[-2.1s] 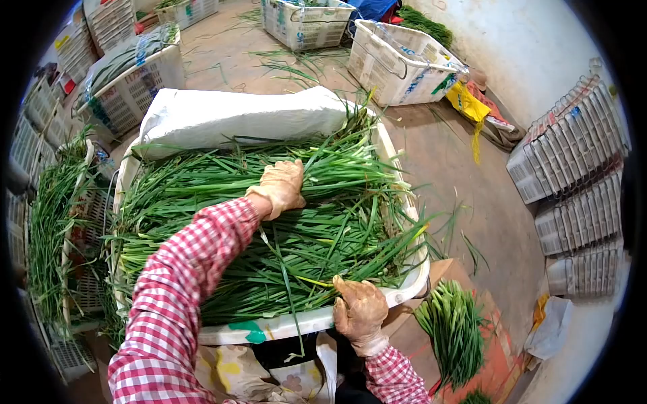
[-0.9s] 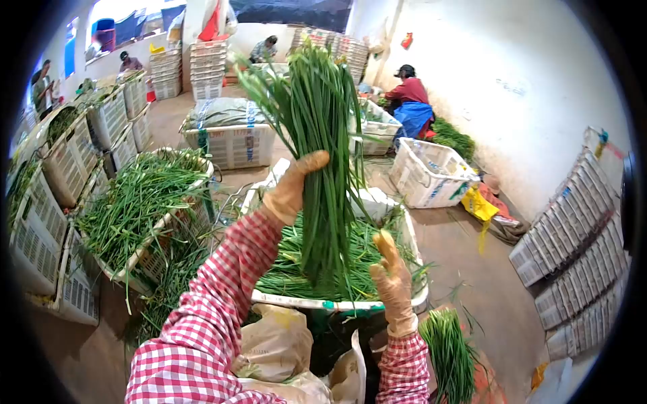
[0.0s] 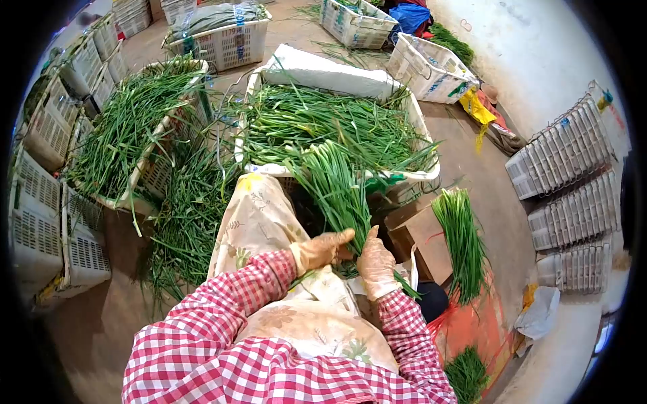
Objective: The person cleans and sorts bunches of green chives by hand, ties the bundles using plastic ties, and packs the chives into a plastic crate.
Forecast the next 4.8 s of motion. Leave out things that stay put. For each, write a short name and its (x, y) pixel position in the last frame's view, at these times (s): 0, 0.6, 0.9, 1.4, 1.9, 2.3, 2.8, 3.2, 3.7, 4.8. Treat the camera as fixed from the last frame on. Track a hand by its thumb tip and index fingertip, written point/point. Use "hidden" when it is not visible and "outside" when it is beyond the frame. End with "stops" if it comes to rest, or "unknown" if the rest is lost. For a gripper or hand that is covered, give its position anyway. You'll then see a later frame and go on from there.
large bunch of green chives: (339, 202) (291, 137) (259, 225) (265, 258) (289, 262) (297, 277) (302, 276) (286, 273) (292, 269) (279, 272)
left hand: (348, 231)/(355, 244) (276, 188)/(296, 166) (221, 274)/(239, 264) (232, 306)/(245, 293) (270, 311)/(272, 281) (249, 300)/(265, 288) (257, 308)/(271, 286) (247, 313)/(261, 288) (254, 312)/(266, 276) (232, 292)/(245, 275)
right hand: (374, 249)/(379, 225) (353, 281)/(352, 264) (435, 222)/(420, 212) (339, 266)/(337, 233) (342, 263)/(349, 239) (405, 224)/(400, 224) (353, 209)/(339, 213) (384, 205)/(408, 199) (432, 168)/(419, 171) (400, 214)/(408, 212)

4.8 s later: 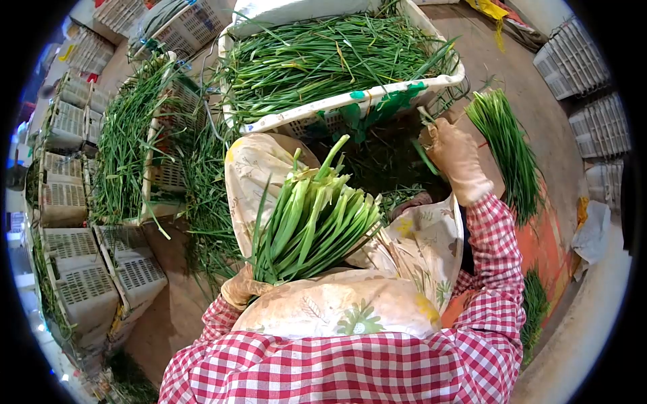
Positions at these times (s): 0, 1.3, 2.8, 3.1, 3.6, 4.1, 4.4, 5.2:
large bunch of green chives: (306, 230) hidden hidden hidden hidden hidden (250, 220) (257, 222)
right hand: (428, 131)/(437, 126) (359, 191)/(355, 201) (402, 134)/(409, 109) (319, 203)/(321, 168) (473, 135)/(467, 133) (355, 144)/(354, 141) (319, 132)/(307, 138) (426, 90)/(435, 97)

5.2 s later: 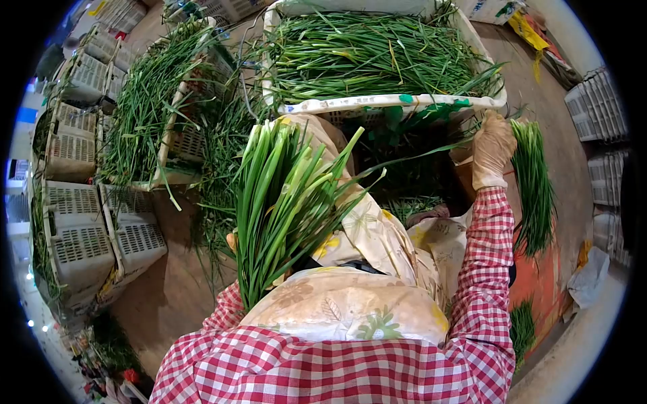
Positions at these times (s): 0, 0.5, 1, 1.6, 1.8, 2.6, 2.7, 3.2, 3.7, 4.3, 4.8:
large bunch of green chives: (285, 210) (289, 216) (285, 207) (286, 199) (286, 200) (287, 169) (277, 177) (268, 199) (269, 201) (267, 204) (280, 202)
single leafy chive stalk: hidden (401, 143) (474, 147) (461, 157) (479, 160) (441, 153) (460, 144) hidden hidden hidden hidden
left hand: (223, 238)/(267, 212) (223, 233)/(273, 206) (219, 226)/(267, 195) (217, 225)/(264, 192) (218, 219)/(267, 188) (230, 195)/(298, 171) (222, 195)/(287, 177) (216, 232)/(283, 227) (224, 231)/(267, 198) (214, 249)/(267, 199) (207, 248)/(261, 203)
right hand: (478, 111)/(483, 119) (452, 96)/(438, 98) (534, 94)/(493, 72) (529, 104)/(477, 77) (551, 112)/(498, 72) (529, 79)/(476, 63) (557, 97)/(523, 74) (431, 142)/(405, 152) (376, 166)/(366, 173) (365, 201)/(363, 194) (400, 152)/(394, 145)

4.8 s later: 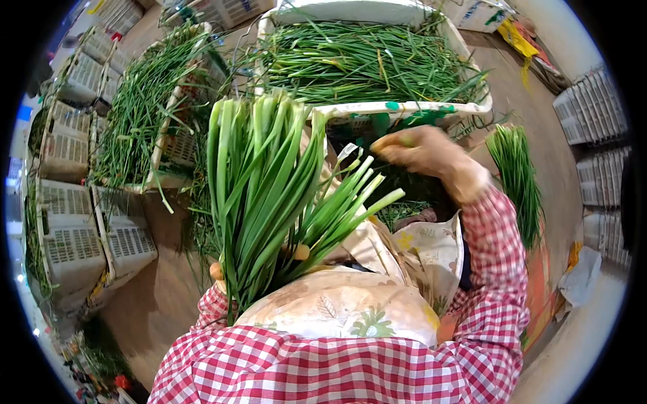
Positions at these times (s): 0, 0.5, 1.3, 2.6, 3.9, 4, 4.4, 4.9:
large bunch of green chives: (271, 202) (288, 207) (269, 203) (247, 207) (284, 197) (282, 200) (290, 204) (312, 208)
small bunch of green chives: hidden hidden hidden hidden (378, 176) (381, 169) (410, 168) (456, 151)
left hand: (201, 245)/(252, 203) (198, 241)/(248, 204) (205, 238)/(256, 204) (201, 235)/(238, 196) (261, 261)/(282, 219) (257, 254)/(279, 224) (251, 257)/(278, 239) (271, 252)/(277, 252)
right hand: (384, 155)/(379, 149) (373, 169)/(374, 177) (385, 156)/(379, 146) (354, 158)/(323, 163) (338, 146)/(345, 106) (350, 142)/(357, 108) (343, 189)/(342, 165) (420, 100)/(431, 91)

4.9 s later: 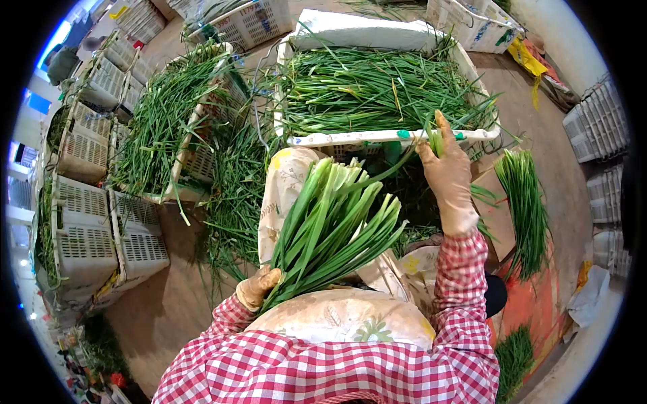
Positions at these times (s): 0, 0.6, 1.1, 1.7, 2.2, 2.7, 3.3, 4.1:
large bunch of green chives: (323, 230) (307, 229) (306, 228) (326, 247) (329, 242) (334, 256) (324, 236) (369, 254)
small bunch of green chives: (460, 180) (404, 201) (501, 175) (426, 194) (445, 180) (420, 187) (466, 170) (383, 222)
left hand: (283, 269)/(289, 270) (255, 264)/(289, 252) (278, 277)/(287, 241) (307, 283)/(315, 252) (272, 275)/(298, 250) (292, 261)/(298, 265) (267, 258)/(283, 252) (225, 201)/(213, 173)
right hand: (427, 131)/(438, 122) (365, 192)/(370, 178) (514, 124)/(524, 115) (356, 209)/(344, 191) (389, 170)/(397, 163) (373, 218)/(359, 200) (423, 140)/(434, 139) (368, 220)/(342, 212)

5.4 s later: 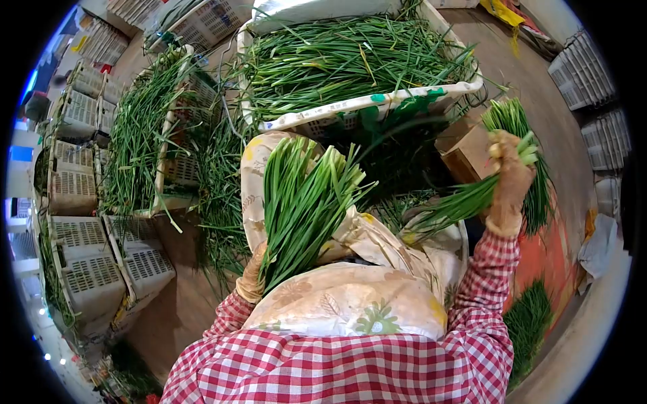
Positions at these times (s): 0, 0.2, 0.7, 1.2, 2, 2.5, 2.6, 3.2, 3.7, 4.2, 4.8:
large bunch of green chives: (303, 212) (303, 211) (315, 217) (304, 217) (299, 217) (299, 219) (297, 218) (321, 225) (339, 233) (335, 241) (318, 221)
small bunch of green chives: (480, 192) (501, 183) (431, 189) (443, 183) (463, 167) (474, 158) (496, 155) (458, 163) (405, 165) (381, 175) (452, 121)
left hand: (262, 254)/(281, 232) (270, 258)/(280, 232) (283, 267)/(294, 246) (271, 254)/(281, 253) (260, 257)/(274, 247) (262, 254)/(275, 240) (260, 255)/(272, 240) (287, 267)/(290, 252) (307, 278)/(313, 253) (302, 280)/(310, 253) (279, 257)/(284, 245)
right hand: (503, 137)/(496, 135) (465, 143)/(469, 127) (377, 174)/(379, 162) (380, 161)/(389, 133) (410, 131)/(424, 111) (432, 125)/(440, 123) (448, 121)/(456, 112) (434, 122)/(435, 106) (348, 156)/(339, 143) (322, 167)/(331, 173) (440, 53)/(437, 64)

